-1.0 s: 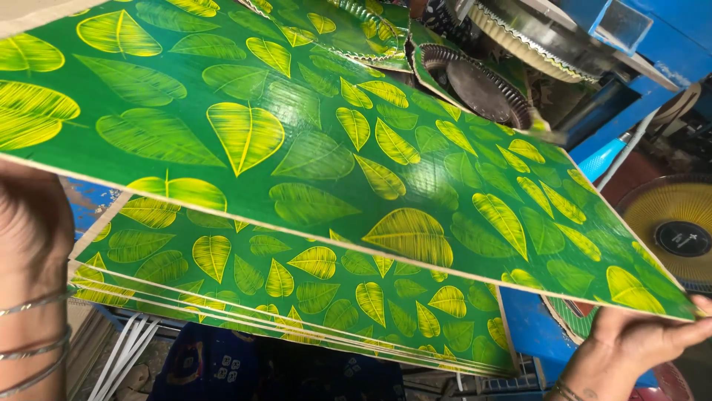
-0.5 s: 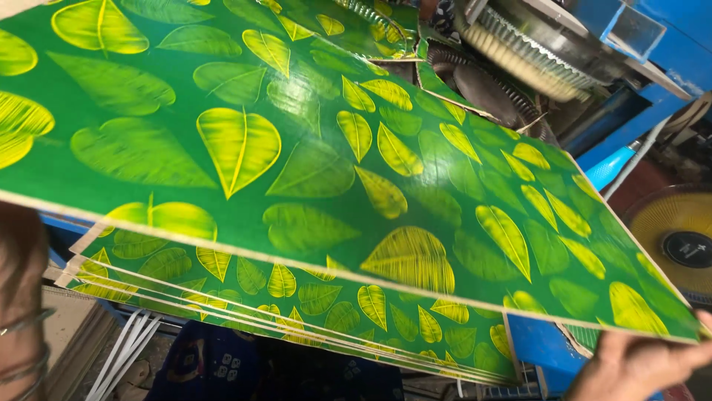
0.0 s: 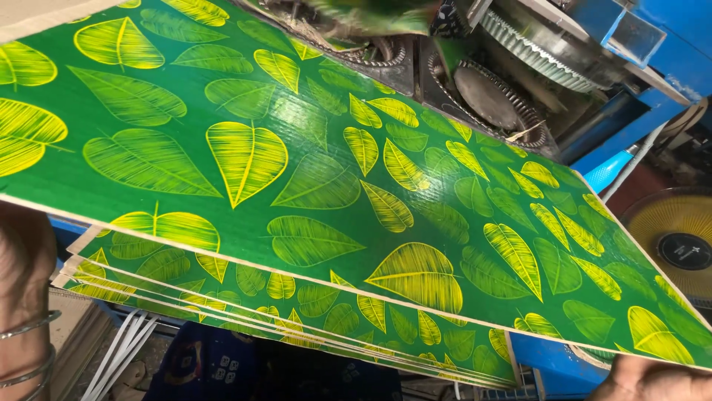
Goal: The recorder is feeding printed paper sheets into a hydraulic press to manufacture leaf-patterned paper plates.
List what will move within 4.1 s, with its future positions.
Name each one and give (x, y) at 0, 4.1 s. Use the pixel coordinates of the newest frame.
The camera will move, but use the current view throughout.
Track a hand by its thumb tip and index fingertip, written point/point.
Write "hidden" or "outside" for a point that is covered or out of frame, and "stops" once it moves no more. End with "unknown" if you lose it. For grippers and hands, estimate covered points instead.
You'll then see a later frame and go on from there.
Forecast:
left hand: outside/(20, 131) (206, 114)/(171, 72)
right hand: outside/(702, 307) (519, 284)/(528, 269)

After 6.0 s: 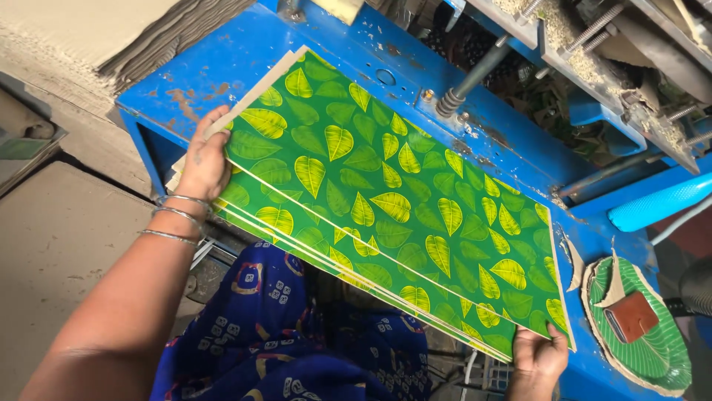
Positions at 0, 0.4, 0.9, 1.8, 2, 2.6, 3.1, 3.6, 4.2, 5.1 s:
green leaf-printed paper sheet: (400, 200) (400, 190) (397, 188) stops
right hand: (553, 324)/(552, 301) (564, 330)/(566, 312) (557, 325)/(548, 311) stops

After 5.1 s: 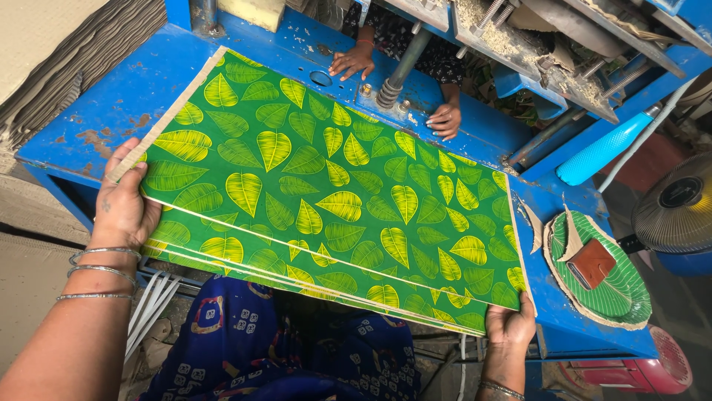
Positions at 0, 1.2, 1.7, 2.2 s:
green leaf-printed paper sheet: (343, 189) (331, 194) (339, 147) (360, 89)
left hand: (142, 165)/(136, 139) (39, 139)/(53, 85) outside (70, 11)/outside
right hand: (527, 293)/(519, 280) (652, 347)/(613, 322) unknown

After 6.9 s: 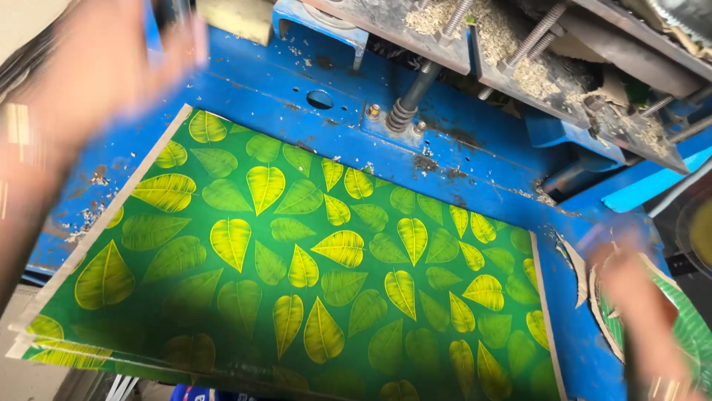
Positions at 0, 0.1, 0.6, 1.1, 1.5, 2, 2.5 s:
left hand: (204, 40)/outside (191, 170)/(163, 104) (143, 260)/(101, 209) stops
right hand: (603, 250)/(599, 248) (542, 306)/(551, 280) (536, 337)/(554, 318) (543, 338)/(557, 319) (546, 339)/(551, 325) (552, 342)/(553, 335) (561, 343)/(555, 338)

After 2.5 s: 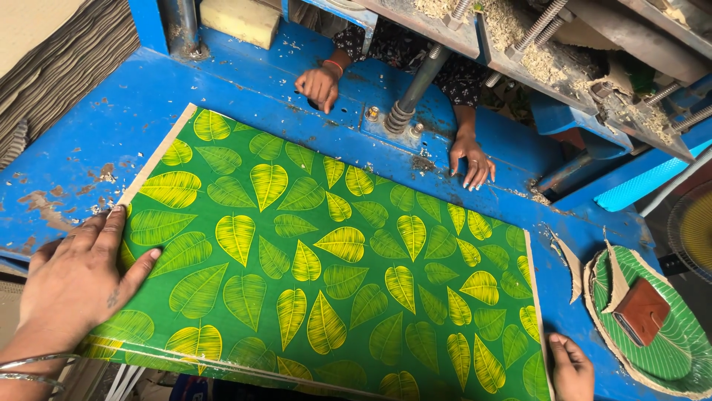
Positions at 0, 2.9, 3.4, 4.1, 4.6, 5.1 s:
green leaf-printed paper sheet: (323, 256) (302, 224) (299, 220) (323, 220) stops
right hand: (554, 338)/(549, 334) (573, 353)/(556, 326) (561, 344)/(546, 325) (562, 350)/(560, 326) stops

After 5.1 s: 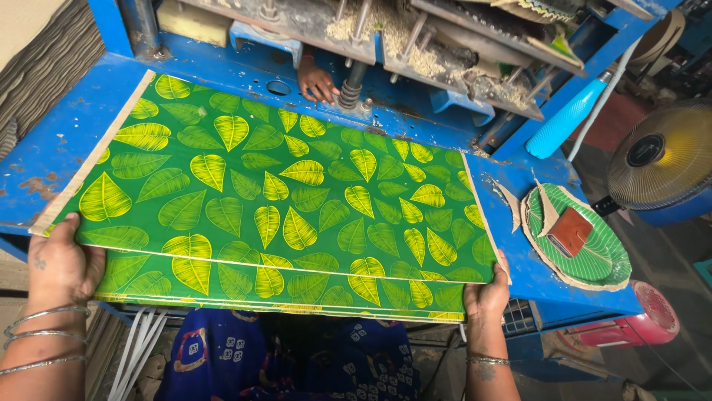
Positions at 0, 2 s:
green leaf-printed paper sheet: (291, 187) (275, 124)
left hand: (74, 215)/(74, 195) outside
right hand: (500, 265)/(497, 248) (702, 212)/(657, 189)

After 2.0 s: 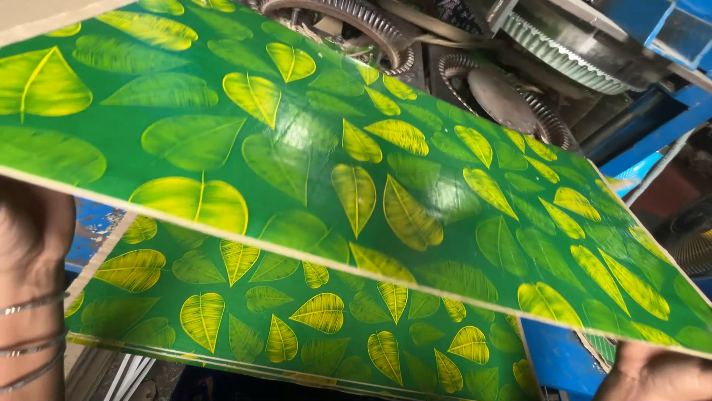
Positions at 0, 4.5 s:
left hand: outside/(36, 107) (226, 30)/outside
right hand: outside/(704, 266) (563, 240)/(585, 226)

